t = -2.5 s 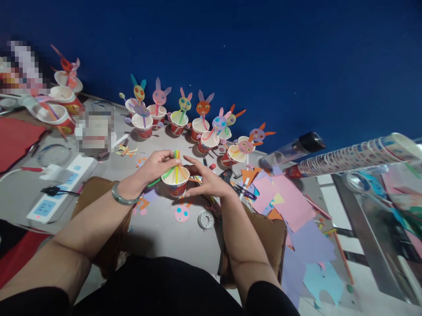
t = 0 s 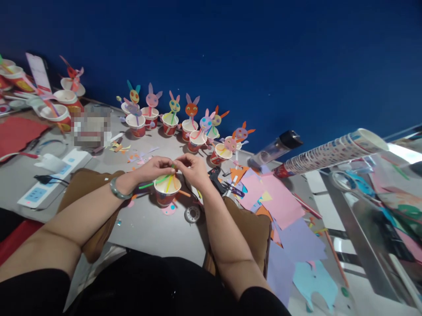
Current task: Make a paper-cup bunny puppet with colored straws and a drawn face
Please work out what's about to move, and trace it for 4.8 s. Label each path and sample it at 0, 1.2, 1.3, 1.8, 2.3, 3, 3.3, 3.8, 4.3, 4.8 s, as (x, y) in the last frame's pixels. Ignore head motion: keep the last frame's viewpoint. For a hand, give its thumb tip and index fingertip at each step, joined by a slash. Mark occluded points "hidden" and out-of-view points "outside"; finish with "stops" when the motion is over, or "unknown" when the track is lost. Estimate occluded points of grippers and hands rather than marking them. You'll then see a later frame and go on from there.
yellow glue stick: hidden hidden hidden (199, 172) (199, 159) (188, 162) (179, 162) (179, 161) (182, 159) (180, 163)
left hand: (178, 172)/(176, 172) (177, 171)/(174, 168) (175, 168)/(173, 165) (173, 162)/(172, 162) (176, 168)/(174, 166) stops
right hand: (172, 161)/(175, 165) (167, 159)/(174, 159) (173, 155)/(175, 152) (198, 177)/(201, 161) (192, 164)/(198, 158) (182, 164)/(183, 161) (175, 165)/(176, 161) stops

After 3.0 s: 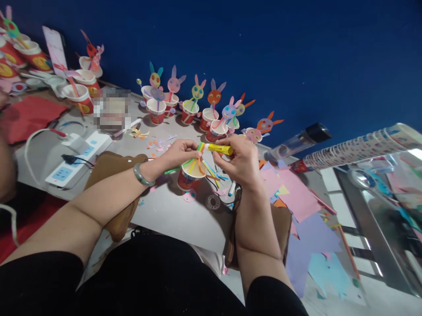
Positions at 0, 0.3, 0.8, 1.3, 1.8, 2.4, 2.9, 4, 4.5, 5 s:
yellow glue stick: (220, 149) (208, 149) (208, 148) (213, 146) (209, 150) (213, 145) (209, 150) (206, 151) (205, 151) (209, 147)
right hand: (214, 150)/(214, 148) (204, 151)/(205, 148) (204, 149)/(205, 147) (207, 147)/(209, 144) (205, 150)/(206, 146) (207, 146)/(208, 142) (204, 151)/(206, 147) (202, 151)/(203, 148) (202, 150)/(203, 149) (204, 148)/(205, 146)

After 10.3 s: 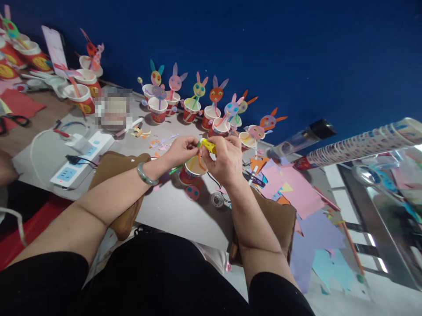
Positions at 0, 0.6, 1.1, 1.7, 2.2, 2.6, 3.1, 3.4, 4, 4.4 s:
yellow glue stick: (209, 146) (214, 143) (216, 144) (214, 143) (218, 140) (218, 142) (215, 146) (219, 142) (211, 146) (211, 145)
right hand: (205, 147)/(205, 144) (209, 143)/(209, 140) (209, 145)/(211, 140) (208, 144)/(210, 140) (212, 143)/(214, 139) (212, 143)/(214, 140) (208, 146)/(211, 142) (213, 143)/(216, 139) (205, 147)/(208, 143) (206, 147)/(209, 143)

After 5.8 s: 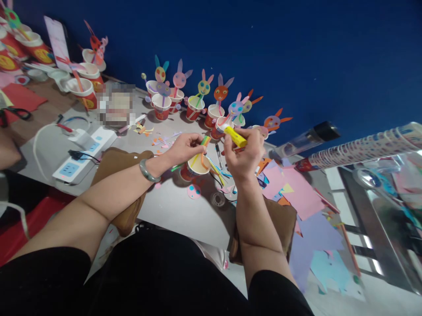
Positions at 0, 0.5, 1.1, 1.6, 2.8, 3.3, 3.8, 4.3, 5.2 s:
red paper cup with colored straws: (196, 167) (192, 148) (194, 148) (195, 152) (195, 150) (195, 151) (195, 151) (196, 155) (195, 160)
yellow glue stick: (235, 136) (287, 131) (225, 177) (218, 177) stops
left hand: (206, 150)/(204, 148) (195, 124)/(195, 128) (197, 127)/(196, 129) (198, 131)/(197, 132) (200, 132)/(197, 130) (204, 134)/(198, 132) (203, 135)/(198, 132) (198, 142)/(200, 138) (199, 151)/(201, 146)
right hand: (226, 135)/(232, 132) (276, 140)/(284, 132) (221, 179)/(228, 176) (222, 180)/(235, 163) (201, 202)/(199, 199) (203, 192)/(202, 191) (196, 199)/(197, 197) (191, 207)/(191, 199) (192, 207)/(190, 195)

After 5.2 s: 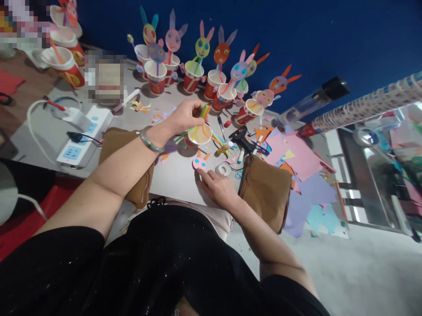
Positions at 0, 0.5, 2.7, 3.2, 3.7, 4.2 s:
red paper cup with colored straws: (198, 136) (197, 135) (187, 98) stops
black marker pen: (222, 128) (222, 128) (222, 128) (222, 127) (236, 129) (222, 160)
left hand: (203, 123)/(205, 117) (202, 126)/(205, 119) (210, 102)/(205, 103) (205, 183)/(205, 183) (206, 200)/(212, 184) (205, 207)/(213, 181)
right hand: (200, 180)/(197, 170) (202, 180)/(199, 174) (238, 168)/(237, 170) (224, 126)/(230, 132) (235, 121)/(236, 126) (222, 175)/(223, 177)

